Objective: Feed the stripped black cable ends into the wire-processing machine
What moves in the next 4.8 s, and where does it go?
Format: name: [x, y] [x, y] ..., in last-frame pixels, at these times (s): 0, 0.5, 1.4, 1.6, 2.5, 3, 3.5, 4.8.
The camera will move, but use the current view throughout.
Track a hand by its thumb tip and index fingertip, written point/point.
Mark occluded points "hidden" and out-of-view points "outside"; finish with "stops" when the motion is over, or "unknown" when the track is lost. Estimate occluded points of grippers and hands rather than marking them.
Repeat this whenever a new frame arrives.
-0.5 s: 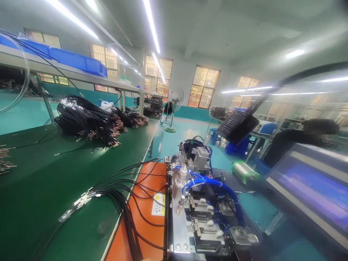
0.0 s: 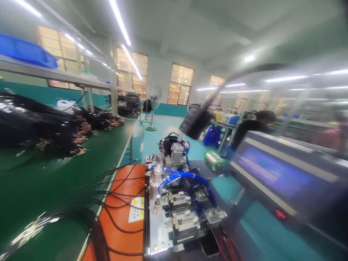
bundle of black cables with white labels: hidden [78, 215] [83, 213] [83, 216] [87, 214] [89, 216] [88, 217] [76, 218]

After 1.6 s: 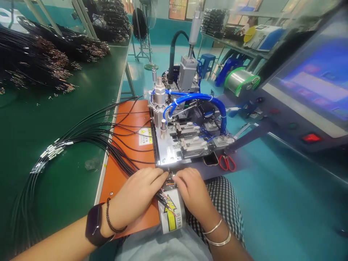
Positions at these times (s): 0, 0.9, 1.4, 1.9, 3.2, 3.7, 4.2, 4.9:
bundle of black cables with white labels: [78, 140] [83, 138] [86, 141] [84, 141] [73, 142] [65, 144] [60, 143] [66, 141]
left hand: [156, 183]/[168, 176] [158, 184]/[173, 177] [158, 185]/[174, 177] [157, 184]/[170, 177] [152, 194]/[159, 187] [151, 193]/[161, 180] [152, 183]/[157, 178] [154, 189]/[161, 183]
right hand: [175, 177]/[175, 182] [178, 178]/[179, 179] [179, 174]/[178, 177] [178, 175]/[174, 172] [178, 173]/[180, 176] [170, 211]/[162, 204] [171, 190]/[168, 183] [175, 186]/[173, 184]

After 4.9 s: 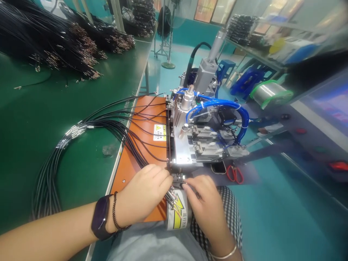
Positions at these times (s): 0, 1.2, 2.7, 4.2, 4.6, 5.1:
bundle of black cables with white labels: [95, 123] [101, 125] [106, 127] [97, 125] stops
left hand: [165, 184]/[172, 180] [163, 186]/[172, 185] [168, 183]/[186, 177] [157, 191]/[166, 186] [158, 188]/[163, 190] [159, 178]/[169, 171]
right hand: [186, 185]/[184, 184] [186, 185]/[183, 186] [188, 178]/[189, 182] [195, 178]/[193, 178] [170, 204]/[159, 193] [172, 191]/[165, 181]

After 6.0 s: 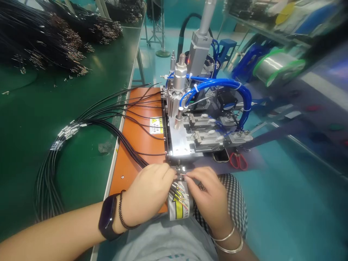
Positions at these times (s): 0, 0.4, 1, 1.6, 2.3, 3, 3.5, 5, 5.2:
left hand: [168, 181]/[173, 180] [163, 177]/[170, 177] [166, 178]/[175, 177] [173, 175]/[180, 171] [173, 176]/[184, 170] [167, 173]/[171, 170] [166, 178]/[170, 175] [163, 172]/[169, 166] [167, 180]/[175, 170]
right hand: [188, 177]/[186, 178] [185, 175]/[182, 175] [183, 176]/[179, 178] [188, 170]/[187, 174] [189, 168]/[188, 168] [186, 166]/[185, 165] [186, 165]/[187, 171] [183, 176]/[178, 173] [185, 179]/[179, 177]

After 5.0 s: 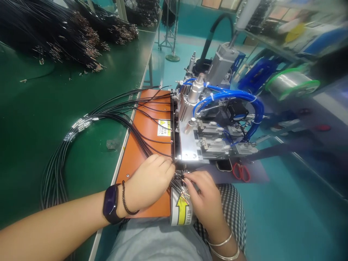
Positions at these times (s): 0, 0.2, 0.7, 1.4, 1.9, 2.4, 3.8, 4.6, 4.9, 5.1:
bundle of black cables with white labels: [103, 116] [103, 118] [105, 117] [105, 118] [106, 117] [106, 118] [114, 119] [110, 119] [108, 119] [106, 119]
left hand: [169, 174]/[175, 169] [174, 183]/[181, 174] [175, 184]/[180, 182] [173, 181]/[177, 180] [174, 183]/[178, 183] [172, 187]/[179, 185] [175, 177]/[188, 173] [169, 174]/[174, 171] [166, 179]/[173, 176] [165, 184]/[173, 175]
right hand: [188, 180]/[184, 177] [191, 184]/[186, 181] [192, 180]/[190, 181] [193, 179]/[190, 181] [194, 175]/[191, 179] [189, 178]/[188, 183] [195, 173]/[193, 174] [195, 172]/[191, 171] [193, 172]/[192, 176] [195, 173]/[195, 173]

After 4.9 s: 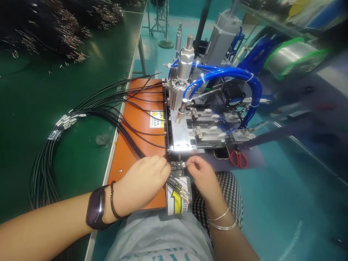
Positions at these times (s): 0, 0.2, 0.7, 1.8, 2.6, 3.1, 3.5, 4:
bundle of black cables with white labels: [88, 113] [86, 113] [79, 113] [77, 112] [79, 113] [81, 113] [83, 112] [87, 112]
left hand: [160, 172]/[167, 168] [158, 177]/[167, 167] [157, 178]/[167, 169] [163, 174]/[172, 173] [164, 175]/[166, 177] [166, 175]/[176, 171] [171, 170]/[180, 167] [170, 170]/[179, 167]
right hand: [188, 163]/[187, 167] [190, 164]/[190, 164] [181, 191]/[169, 187] [188, 180]/[185, 175] [184, 175]/[181, 177] [185, 172]/[179, 171] [188, 167]/[186, 172] [187, 165]/[187, 168]

